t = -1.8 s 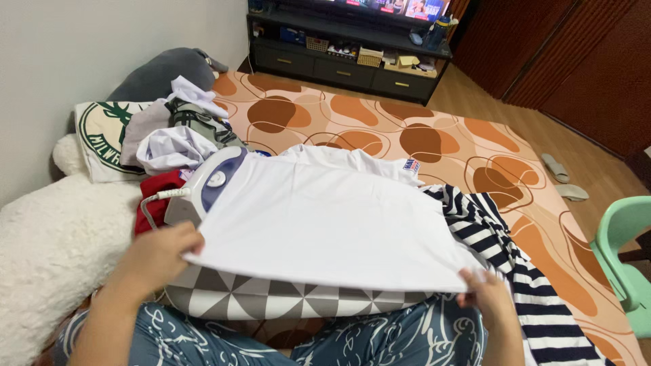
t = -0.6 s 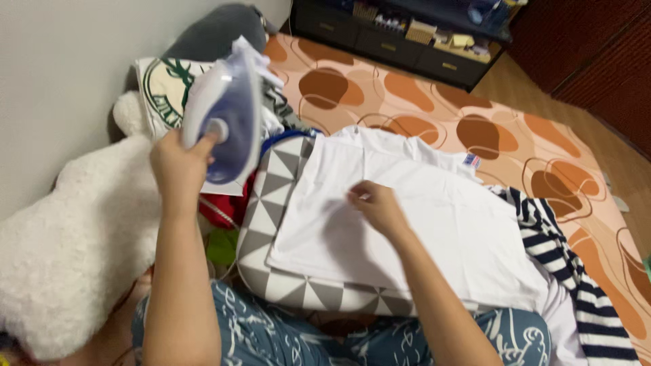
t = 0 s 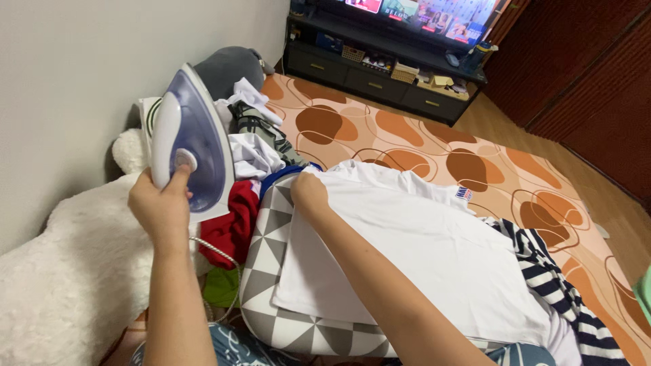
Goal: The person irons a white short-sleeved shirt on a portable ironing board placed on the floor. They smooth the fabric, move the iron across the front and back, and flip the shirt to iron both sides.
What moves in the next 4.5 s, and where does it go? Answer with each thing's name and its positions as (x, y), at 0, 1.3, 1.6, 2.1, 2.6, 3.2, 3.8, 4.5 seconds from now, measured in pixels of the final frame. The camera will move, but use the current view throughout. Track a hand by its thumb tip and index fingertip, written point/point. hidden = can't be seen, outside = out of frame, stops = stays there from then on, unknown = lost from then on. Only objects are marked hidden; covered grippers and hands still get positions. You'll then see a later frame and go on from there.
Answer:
purple and white iron: (190, 145) (203, 150) (219, 155) (314, 200) (345, 249) (360, 213) (394, 308) (426, 318)
white short-sleeved shirt: (407, 254) (399, 251) (398, 252) (391, 252) (391, 252) (391, 252) (382, 251) (379, 256)
left hand: (186, 165)/(180, 171) (195, 172)/(184, 176) (210, 174)/(199, 179) (295, 204)/(276, 194) (349, 241)/(338, 224) (391, 208)/(351, 199) (416, 309)/(369, 279) (445, 323)/(399, 291)
right hand: (300, 181)/(302, 183) (292, 308)/(294, 294) (380, 336)/(364, 297) (494, 337)/(476, 304) (532, 362)/(505, 320) (497, 269)/(500, 255) (493, 275)/(503, 281) (489, 254)/(498, 254)

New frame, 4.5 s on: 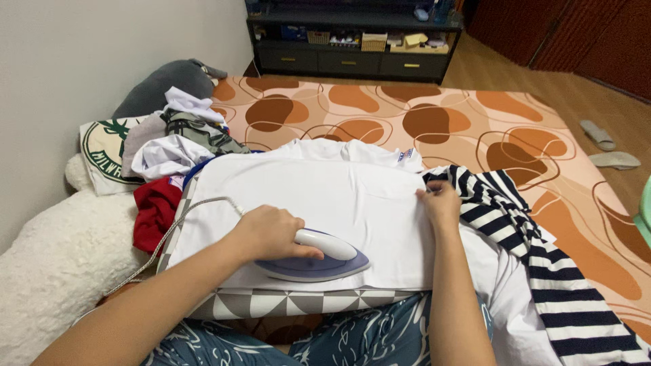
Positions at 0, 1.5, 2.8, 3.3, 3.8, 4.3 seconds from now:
purple and white iron: (308, 256) (339, 221) (355, 181) (364, 228) (369, 177) (380, 167)
white short-sleeved shirt: (315, 213) (313, 206) (326, 221) (310, 207) (320, 221) (325, 218)
left hand: (317, 257)/(286, 237) (357, 224)/(322, 211) (377, 172)/(343, 166) (379, 231)/(344, 210) (389, 173)/(361, 164) (406, 158)/(378, 151)
right hand: (418, 191)/(431, 188) (435, 216)/(449, 233) (439, 218)/(450, 235) (444, 220)/(450, 233) (436, 247)/(448, 255) (434, 262)/(447, 267)

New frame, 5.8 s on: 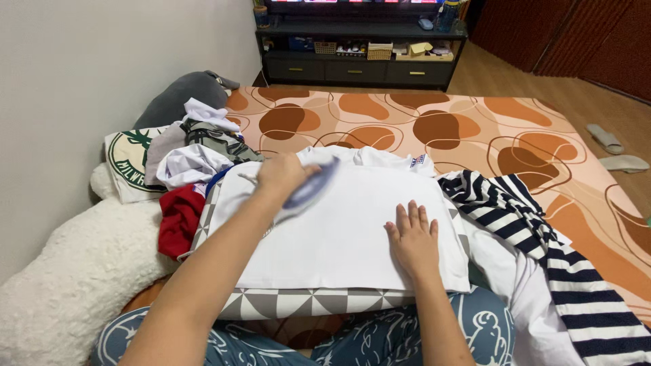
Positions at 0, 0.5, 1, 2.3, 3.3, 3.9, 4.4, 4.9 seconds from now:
purple and white iron: (303, 185) (293, 261) (269, 184) (233, 261) (219, 238) (221, 221) (222, 220) (223, 205)
white short-sleeved shirt: (346, 224) (346, 224) (346, 224) (346, 224) (346, 224) (323, 213) (309, 208) (314, 197)
left hand: (324, 170)/(294, 173) (309, 259)/(273, 246) (280, 163)/(259, 171) (236, 240)/(216, 249) (233, 219)/(207, 228) (235, 211)/(215, 219) (237, 210)/(216, 217) (225, 192)/(210, 208)
right hand: (388, 223)/(401, 204) (380, 220)/(397, 200) (366, 231)/(375, 208) (316, 242)/(318, 217) (279, 166)/(279, 163) (239, 158)/(240, 154) (235, 159)/(232, 157) (271, 167)/(272, 158)

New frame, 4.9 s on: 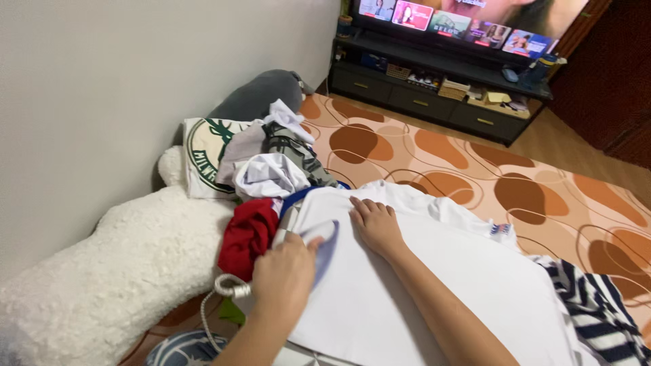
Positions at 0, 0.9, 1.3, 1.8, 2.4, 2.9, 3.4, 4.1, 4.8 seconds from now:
purple and white iron: (310, 256) (319, 238) (324, 232) (313, 249) (323, 266) (334, 275) (364, 257) (408, 345) (441, 322)
white short-sleeved shirt: (427, 280) (420, 287) (421, 294) stops
left hand: (318, 241)/(294, 254) (328, 212)/(304, 225) (340, 213)/(311, 218) (339, 227)/(304, 228) (351, 251)/(310, 245) (366, 264)/(323, 252) (396, 252)/(352, 244) (433, 348)/(383, 317) (471, 324)/(421, 297)
right hand: (354, 212)/(355, 200) (365, 200)/(364, 197) (375, 218)/(375, 209) (470, 251)/(477, 232) (506, 315)/(524, 292) (508, 320)/(527, 298) (509, 320)/(526, 298) (507, 324)/(522, 300) (514, 318)/(538, 302)

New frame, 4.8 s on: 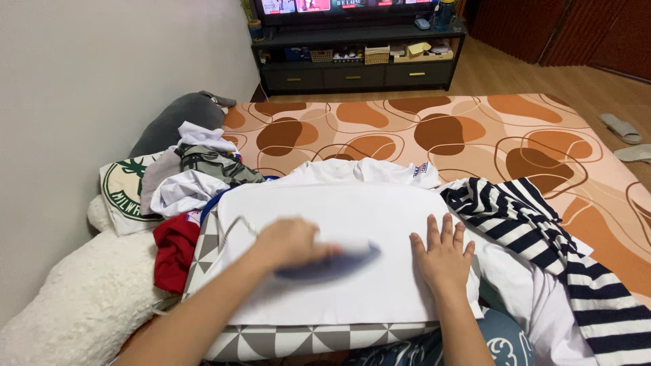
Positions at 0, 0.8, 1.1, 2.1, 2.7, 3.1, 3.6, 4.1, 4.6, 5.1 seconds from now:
purple and white iron: (323, 259) (336, 219) (359, 286) (376, 254) (391, 280) (398, 214) (422, 257) (418, 296) (254, 213) (248, 313)
left hand: (340, 252)/(310, 245) (356, 208)/(327, 214) (369, 290)/(334, 272) (396, 249)/(360, 237) (411, 282)/(375, 257) (424, 201)/(388, 195) (441, 257)/(404, 241) (445, 299)/(404, 278) (274, 192)/(247, 197) (261, 310)/(229, 298)
right hand: (413, 237)/(433, 217) (433, 242)/(441, 220) (447, 245)/(445, 220) (460, 242)/(457, 224) (478, 243)/(474, 230) (492, 241)/(489, 230) (500, 241)/(496, 230) (514, 243)/(511, 230) (428, 247)/(422, 237) (370, 265)/(370, 246)

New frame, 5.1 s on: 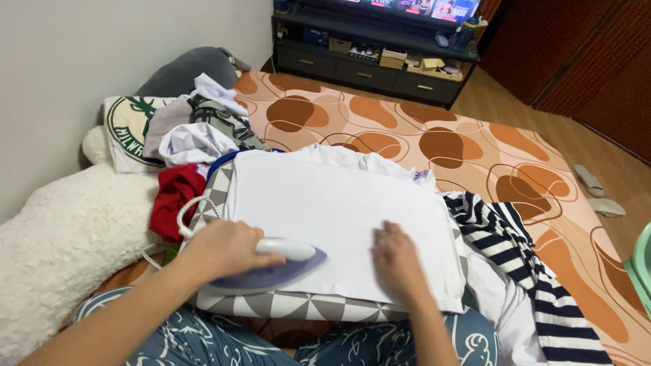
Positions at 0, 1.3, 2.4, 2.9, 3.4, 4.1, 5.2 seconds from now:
purple and white iron: (267, 264) (232, 204) (65, 169) (143, 176) (174, 188) (166, 201) (166, 201)
white short-sleeved shirt: (341, 222) (341, 222) (341, 222) (341, 222) (341, 222) (336, 213) (331, 246)
left hand: (282, 263)/(248, 248) (251, 197)/(218, 190) (60, 183)/(71, 198) (123, 176)/(126, 190) (158, 185)/(168, 194) (225, 285)/(230, 252) (199, 302)/(190, 307)
right hand: (377, 245)/(378, 229) (349, 252)/(351, 228) (347, 286)/(331, 262) (326, 283)/(309, 260) (320, 275)/(307, 255) (437, 277)/(429, 261) (438, 318)/(424, 309)

